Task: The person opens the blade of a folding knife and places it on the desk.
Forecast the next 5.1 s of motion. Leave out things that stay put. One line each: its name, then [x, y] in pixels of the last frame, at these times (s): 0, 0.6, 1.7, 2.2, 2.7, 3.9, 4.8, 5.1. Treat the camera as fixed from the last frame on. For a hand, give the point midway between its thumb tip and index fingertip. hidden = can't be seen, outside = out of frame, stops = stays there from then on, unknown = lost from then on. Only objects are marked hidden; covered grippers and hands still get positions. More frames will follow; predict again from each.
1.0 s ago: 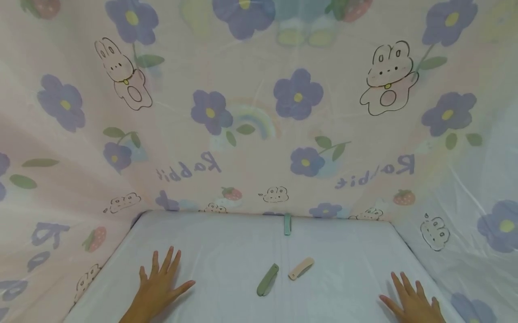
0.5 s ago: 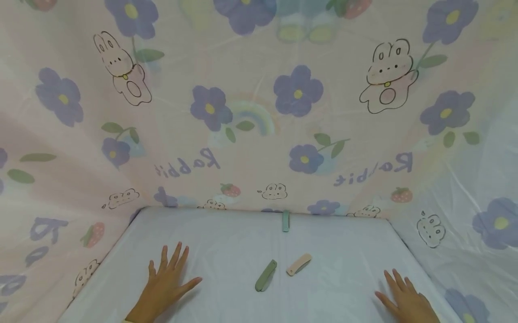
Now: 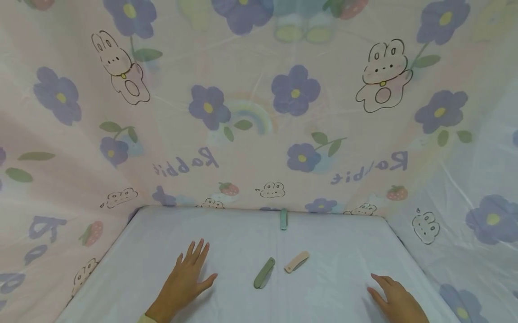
left hand: [213, 261] [250, 260] [287, 259] [295, 264] [297, 266] stops
right hand: [373, 287] [358, 291] [329, 282] [316, 275] [309, 271] [309, 265] [305, 262] [303, 263]

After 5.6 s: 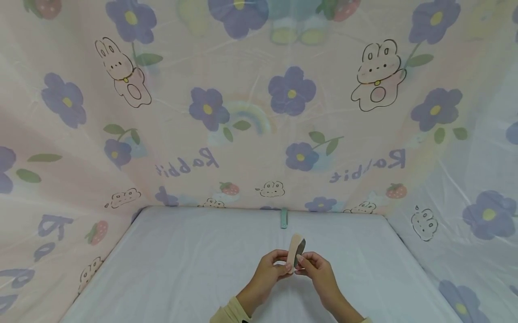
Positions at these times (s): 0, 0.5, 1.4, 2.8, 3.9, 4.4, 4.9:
pink folding knife: [295, 251] [294, 265] [290, 269] [286, 266] [282, 259] stops
left hand: [295, 262] [299, 267] [293, 265] [283, 257] [275, 249] [271, 247] [270, 248]

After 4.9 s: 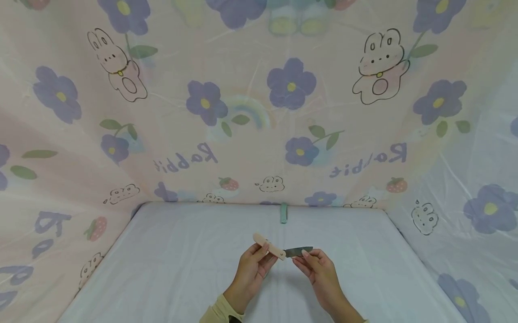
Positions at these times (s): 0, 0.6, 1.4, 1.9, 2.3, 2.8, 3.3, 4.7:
pink folding knife: [281, 253] [280, 250] [279, 248] [290, 246] [300, 241] stops
left hand: [269, 244] [266, 243] [264, 243] [276, 246] [288, 242] [289, 238] [291, 238] [294, 238]
right hand: [307, 255] [305, 255] [303, 257] [316, 253] [325, 246] [324, 239] stops

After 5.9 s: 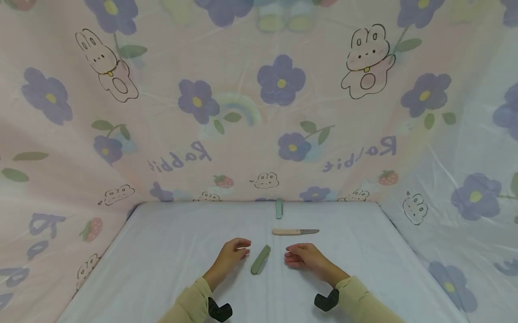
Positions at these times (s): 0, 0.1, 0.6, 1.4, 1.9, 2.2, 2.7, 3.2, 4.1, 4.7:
olive green folding knife: [261, 259] [261, 259] [261, 259] [265, 260] [269, 257] [271, 254] [268, 259] [272, 259] [274, 261] [274, 262]
left hand: [250, 248] [250, 252] [256, 258] [264, 259] [270, 259] [272, 256] [271, 252] stops
right hand: [290, 251] [287, 254] [278, 259] [274, 260] [274, 260] [275, 256] [275, 255] [276, 255] [280, 257] [285, 258]

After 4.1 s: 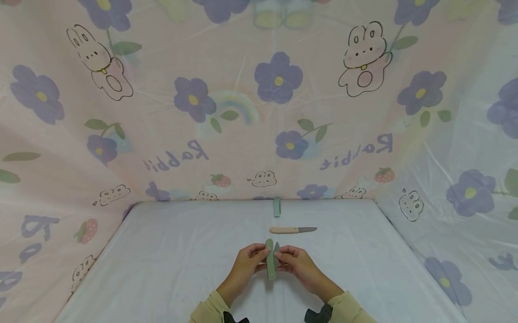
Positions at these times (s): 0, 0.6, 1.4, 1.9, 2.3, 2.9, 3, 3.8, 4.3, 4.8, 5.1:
olive green folding knife: [272, 259] [272, 261] [274, 261] [278, 255] [282, 250] [290, 244] [292, 244] [298, 243] [297, 241] stops
left hand: [271, 250] [269, 249] [265, 247] [263, 246] [264, 246] [272, 245] [274, 245] [281, 246] [279, 244] stops
right hand: [278, 255] [284, 256] [294, 254] [299, 253] [304, 251] [311, 248] [313, 247] [321, 245] [320, 243] stops

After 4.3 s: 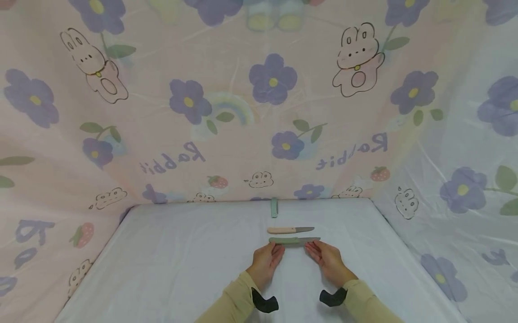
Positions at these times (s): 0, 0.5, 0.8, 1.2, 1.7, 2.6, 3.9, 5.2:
olive green folding knife: [294, 240] [292, 238] [293, 238] [292, 238] [293, 238] [281, 239] stops
left hand: [277, 244] [275, 242] [276, 241] [276, 242] [277, 243] [257, 225] [264, 208] [272, 215]
right hand: [317, 243] [314, 240] [315, 240] [315, 239] [314, 241] [313, 231] [285, 209] [279, 212]

